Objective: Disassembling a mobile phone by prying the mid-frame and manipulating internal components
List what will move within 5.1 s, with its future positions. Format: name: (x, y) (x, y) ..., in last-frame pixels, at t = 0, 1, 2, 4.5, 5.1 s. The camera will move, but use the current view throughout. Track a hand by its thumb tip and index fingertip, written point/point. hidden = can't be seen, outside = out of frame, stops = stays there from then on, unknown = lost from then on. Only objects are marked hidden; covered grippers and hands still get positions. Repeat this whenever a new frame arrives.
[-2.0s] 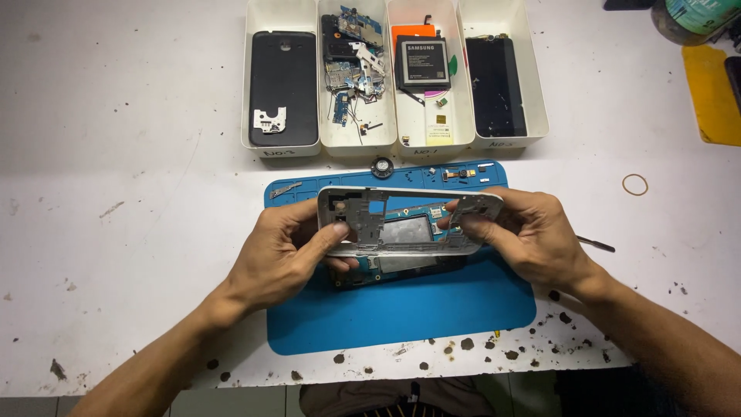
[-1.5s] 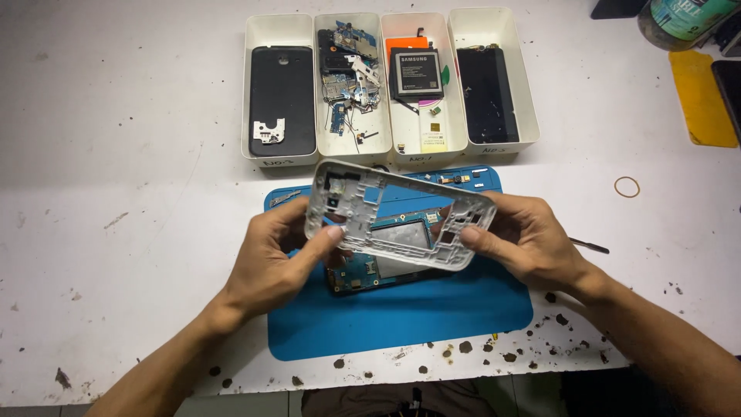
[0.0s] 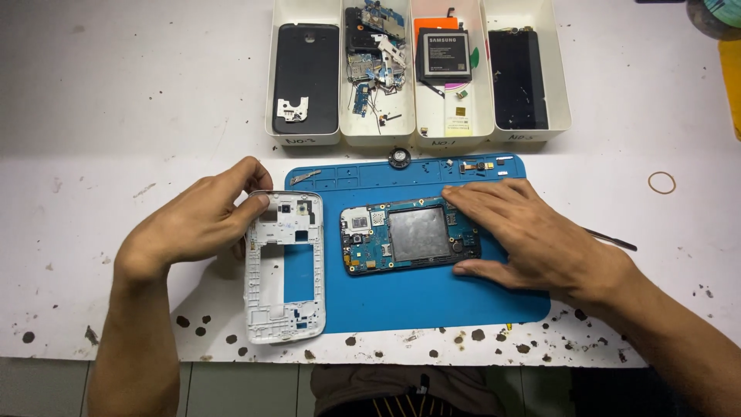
white phone mid-frame: (285, 266) (317, 258) stops
phone body with exposed circuit board: (410, 236) (424, 241) stops
small black screwdriver: hidden (544, 266) (547, 268) (509, 168) (468, 186)
left hand: (266, 196)/(265, 198) (314, 357)/(297, 303) (340, 284)/(327, 250) (621, 371)/(716, 268) (397, 289)/(409, 230)
right hand: (457, 273)/(443, 193) (499, 348)/(497, 305) (550, 282)/(550, 261) (529, 158)/(498, 162) (465, 179)/(453, 186)

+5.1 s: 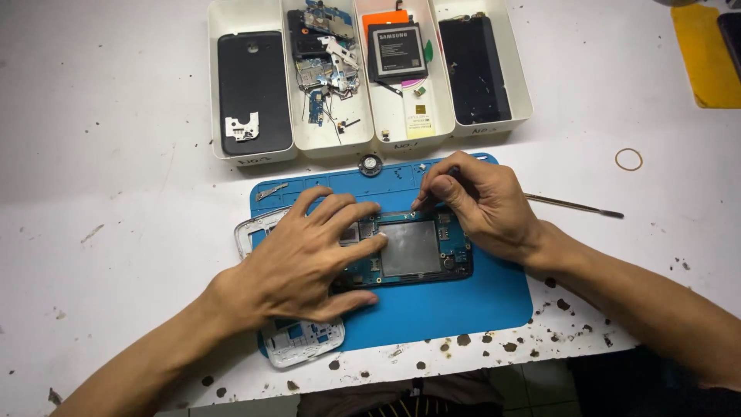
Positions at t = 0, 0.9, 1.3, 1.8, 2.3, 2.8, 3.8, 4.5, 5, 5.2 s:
small black screwdriver: (438, 191) (431, 178) (429, 181) (412, 192) (408, 189) (416, 193) (539, 168) (543, 175) (547, 180) (547, 180)
long metal pry tool: (553, 202) (553, 202) (553, 202) (553, 202) (553, 202) (553, 202) (553, 202) (520, 193) (473, 210) (477, 208)
left hand: (379, 305)/(385, 241) (379, 294)/(385, 240) (381, 293)/(384, 239) (380, 291)/(384, 239) (381, 292)/(384, 239) (382, 292)/(385, 239) (383, 289)/(386, 234) (382, 291)/(383, 234) (406, 240)/(392, 209) (409, 222)/(402, 208)
right hand: (434, 183)/(424, 190) (429, 187)/(424, 194) (426, 195)/(422, 197) (412, 210)/(402, 182) (424, 204)/(406, 180) (414, 213)/(409, 199) (522, 181)/(519, 179) (516, 196)/(532, 199) (435, 224)/(437, 211) (436, 221)/(438, 209)

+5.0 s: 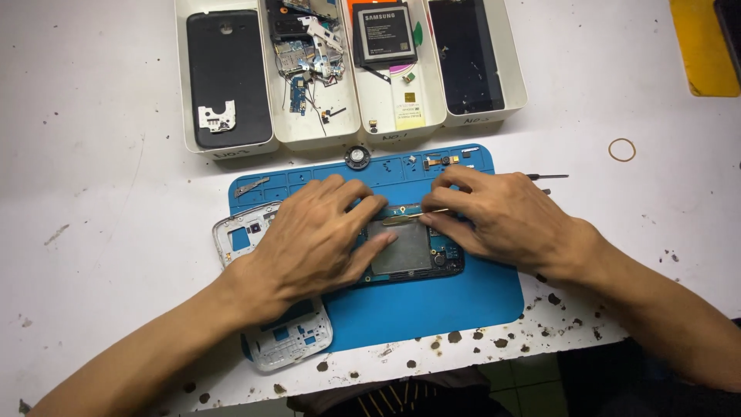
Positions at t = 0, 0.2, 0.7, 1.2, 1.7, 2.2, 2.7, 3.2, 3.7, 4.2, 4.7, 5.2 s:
long metal pry tool: (465, 206) (470, 204) (470, 206) (475, 203) (473, 202) (472, 199) (483, 197) (488, 196) (489, 205) (546, 239) (539, 263) (537, 271)
left hand: (396, 237)/(381, 205) (398, 218)/(391, 204) (398, 216)/(394, 205) (401, 218)/(397, 205) (399, 213)/(395, 211) (401, 208)/(392, 206) (397, 222)/(398, 202) (398, 219)/(402, 206) (399, 218)/(402, 209) (416, 255)/(412, 202) (423, 286)/(439, 227) (423, 286)/(440, 227)
right hand: (425, 220)/(427, 206) (427, 217)/(428, 205) (425, 214)/(420, 202) (421, 216)/(420, 202) (419, 211)/(417, 200) (418, 207)/(419, 198) (436, 208)/(433, 198) (440, 211)/(439, 198) (435, 212)/(432, 202) (505, 264)/(483, 241) (500, 281)/(490, 264) (495, 276)/(490, 267)

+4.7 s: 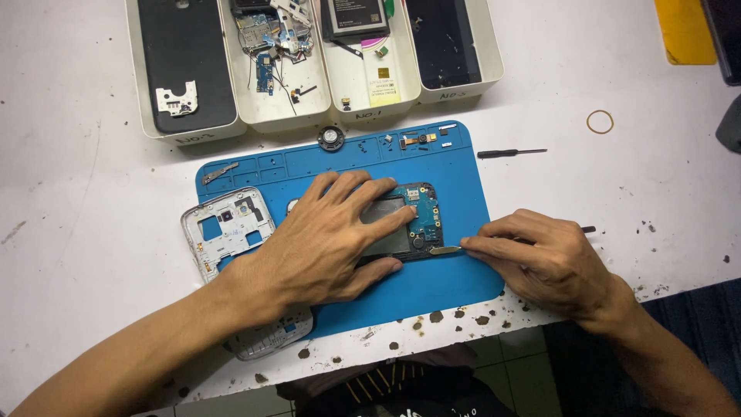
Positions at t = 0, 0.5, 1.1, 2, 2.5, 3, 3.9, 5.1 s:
long metal pry tool: (513, 240) (512, 247) (510, 237) (496, 200) (493, 202) (494, 204) (497, 206) (498, 211)
right hand: (477, 259)/(467, 243) (473, 255)/(467, 247) (468, 247)/(464, 234) (428, 257)/(477, 233) (432, 267)/(479, 232) (434, 271)/(482, 234) (435, 277)/(480, 235) (432, 273)/(481, 240)

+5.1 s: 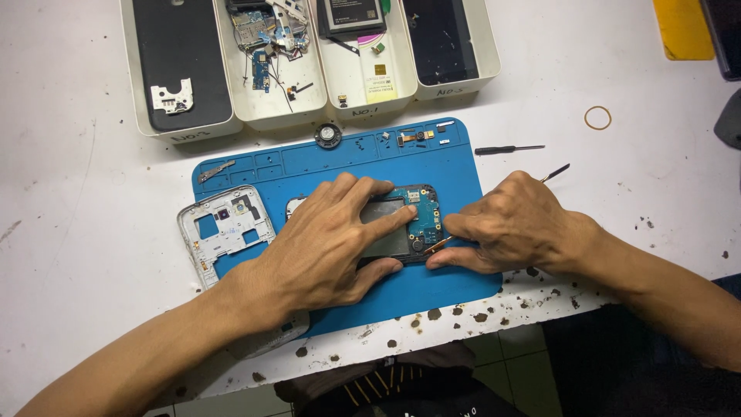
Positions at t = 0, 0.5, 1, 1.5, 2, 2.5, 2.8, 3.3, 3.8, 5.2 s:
white phone mid-frame: (243, 272) (243, 272) (243, 272) (243, 272) (243, 272) (255, 283) (241, 290) (231, 288) stops
phone body with exposed circuit board: (365, 227) (365, 227) (365, 227) (365, 227) (366, 229) (366, 230) (366, 230) (366, 226) (370, 246) (370, 246)
small black screwdriver: (509, 149) (509, 149) (509, 149) (509, 149) (509, 149) (509, 149) (509, 149) (509, 149) hidden (484, 152)
long metal pry tool: (498, 208) (518, 188) (517, 200) (481, 121) (425, 198) (417, 184) (423, 183) (430, 181) (430, 166) (457, 189)
left hand: (399, 271)/(413, 210) (422, 261)/(423, 187) (427, 225)/(395, 235) (294, 241)/(283, 195) (310, 280)/(296, 196) (253, 288)/(258, 218) (235, 274)/(255, 212) (265, 261)/(272, 225) (288, 273)/(278, 263) (221, 236)/(232, 186)
right hand: (433, 271)/(481, 237) (464, 216)/(453, 202) (442, 221)/(468, 212) (489, 132)/(471, 71) (479, 187)/(449, 178) (463, 190)/(436, 160) (447, 263)/(421, 176) (448, 246)/(420, 169) (473, 184)/(458, 158) (501, 173)/(468, 146)

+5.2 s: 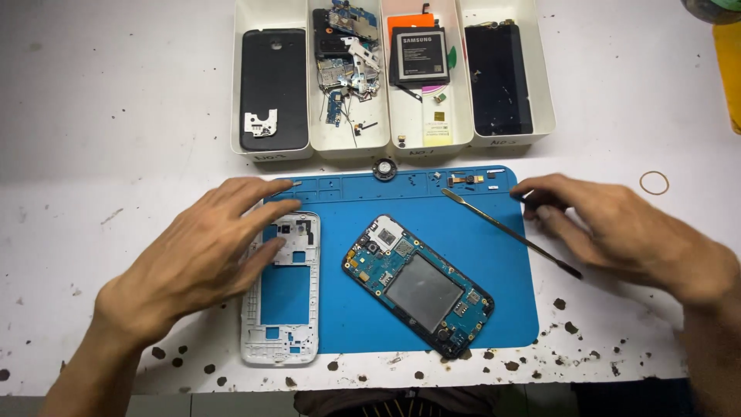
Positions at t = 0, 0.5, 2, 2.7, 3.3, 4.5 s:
phone body with exposed circuit board: (418, 286) (418, 286) (407, 275) (397, 274) stops
small black screwdriver: (533, 200) (518, 226) (447, 344) (539, 235) (555, 197) (395, 180)
left hand: (282, 245)/(298, 202) (266, 230)/(274, 207) (311, 248)/(281, 257) (390, 267)/(386, 208) (357, 250)/(348, 222) (353, 290)/(359, 260)
right hand: (548, 223)/(517, 193) (508, 243)/(506, 228) (415, 351)/(438, 320) (510, 248)/(514, 230) (545, 204)/(517, 200) (388, 183)/(387, 182)

